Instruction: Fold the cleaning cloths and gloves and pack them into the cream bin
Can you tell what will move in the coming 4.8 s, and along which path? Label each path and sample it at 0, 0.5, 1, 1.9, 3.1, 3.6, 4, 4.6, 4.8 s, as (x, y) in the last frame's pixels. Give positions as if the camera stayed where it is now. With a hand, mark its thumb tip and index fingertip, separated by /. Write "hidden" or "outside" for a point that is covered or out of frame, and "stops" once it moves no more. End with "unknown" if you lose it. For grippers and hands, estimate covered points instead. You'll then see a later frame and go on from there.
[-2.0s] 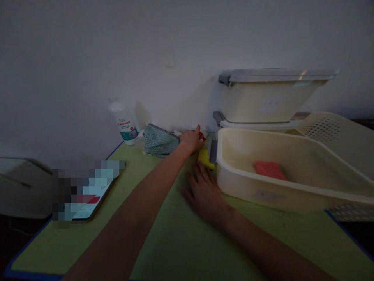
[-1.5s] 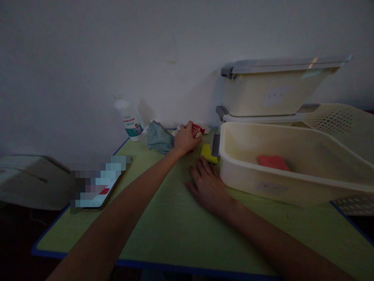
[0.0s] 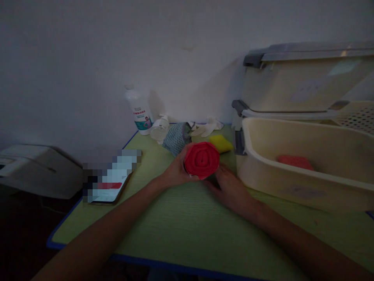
red roll with gold-patterned wrapper: (202, 160) (206, 170) (208, 170) (204, 167) (207, 168) (206, 164) (206, 167) (207, 161) (207, 164)
left hand: (207, 178)/(201, 145) (209, 187)/(203, 150) (206, 183)/(201, 144) (207, 191)/(194, 142) (207, 191)/(201, 145) (207, 195)/(200, 138) (206, 194)/(199, 143) (207, 190)/(193, 138) (209, 190)/(196, 142)
right hand: (206, 181)/(203, 166) (212, 172)/(207, 151) (214, 171)/(215, 146) (219, 191)/(204, 151) (205, 192)/(216, 147) (208, 186)/(216, 144) (208, 194)/(214, 142) (224, 182)/(211, 143) (223, 181)/(210, 143)

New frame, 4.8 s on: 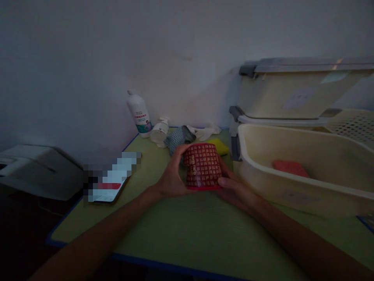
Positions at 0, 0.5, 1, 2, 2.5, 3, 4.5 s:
red roll with gold-patterned wrapper: (203, 166) (208, 166) (206, 168) (203, 170) (196, 177) (198, 190) (198, 180)
left hand: (205, 192)/(193, 145) (204, 198)/(196, 141) (201, 190)/(196, 145) (188, 153)/(196, 143) (182, 150)/(201, 160) unknown
right hand: (217, 183)/(207, 147) (219, 182)/(207, 151) (216, 186)/(207, 154) (199, 189)/(212, 144) (189, 200)/(206, 147) (197, 221)/(204, 155) (196, 195)/(196, 160)

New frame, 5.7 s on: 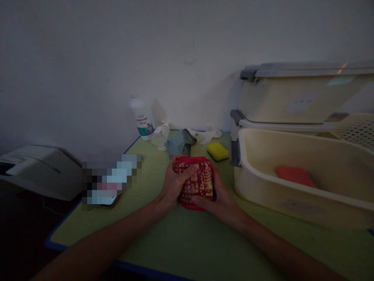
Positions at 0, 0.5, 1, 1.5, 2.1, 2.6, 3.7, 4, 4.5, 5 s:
red roll with gold-patterned wrapper: (195, 183) (197, 185) (195, 186) (195, 186) (196, 185) (196, 183) (201, 180) (199, 140) (292, 139) (278, 165)
left hand: (199, 164)/(187, 159) (200, 165)/(197, 162) (197, 163)/(194, 164) (196, 165)/(191, 156) (195, 157)/(191, 156) (198, 160)/(195, 157) (216, 152)/(214, 161) (218, 111)/(212, 121) (329, 102)/(301, 119) (310, 154)/(290, 152)
right hand: (192, 197)/(202, 159) (194, 195)/(202, 159) (193, 217)/(203, 156) (192, 214)/(205, 158) (209, 201)/(202, 155) (203, 184)/(207, 155) (217, 178)/(205, 157) (218, 190)/(195, 171) (209, 195)/(194, 185) (209, 196)/(193, 188)

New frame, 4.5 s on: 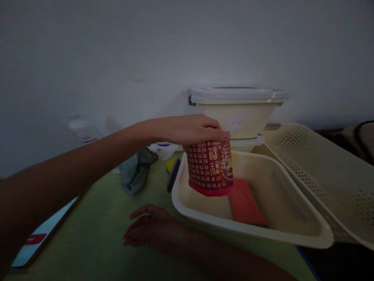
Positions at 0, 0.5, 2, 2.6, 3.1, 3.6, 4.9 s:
red roll with gold-patterned wrapper: (210, 165) (213, 185) (215, 193) (215, 192) (213, 193) (213, 187) (210, 187)
left hand: (227, 135)/(221, 143) (232, 174)/(225, 169) (228, 202)/(225, 173) (224, 200)/(221, 177) (223, 200)/(223, 174) (224, 199)/(223, 170) (205, 100)/(198, 78)
right hand: (132, 237)/(134, 217) (133, 237)/(131, 222) (133, 241)/(130, 229) (131, 241)/(130, 232) (130, 243)/(129, 230) (119, 264)/(118, 257) (292, 88)/(287, 85)

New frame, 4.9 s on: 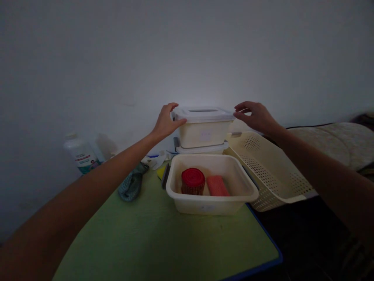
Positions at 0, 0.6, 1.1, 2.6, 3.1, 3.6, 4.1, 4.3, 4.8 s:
white bin lid with gray handle: (204, 112) (205, 113) (205, 108) (211, 168) (209, 173) stops
left hand: (184, 120)/(179, 106) (189, 118)/(182, 114) (188, 113)/(178, 106) (178, 198)/(163, 162) (177, 197)/(167, 166) (175, 198)/(171, 169) stops

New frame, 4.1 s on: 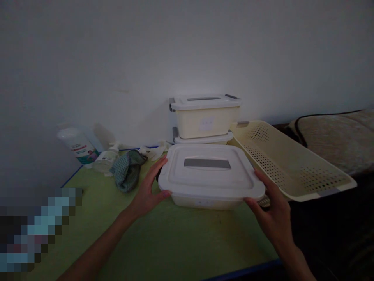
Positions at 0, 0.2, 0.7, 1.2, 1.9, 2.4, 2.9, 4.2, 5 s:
left hand: (170, 192)/(168, 160) (170, 191)/(167, 160) (171, 192)/(169, 159) (162, 164)/(165, 154) (170, 168)/(172, 162) (170, 168)/(173, 153) (171, 168)/(173, 152) (180, 204)/(179, 179) (182, 205)/(176, 183)
right hand: (244, 193)/(255, 170) (244, 193)/(255, 169) (244, 193)/(252, 170) (261, 180)/(256, 169) (246, 173)/(248, 159) (246, 172)/(251, 153) (246, 173)/(249, 152) (229, 200)/(229, 188) (224, 205)/(230, 197)

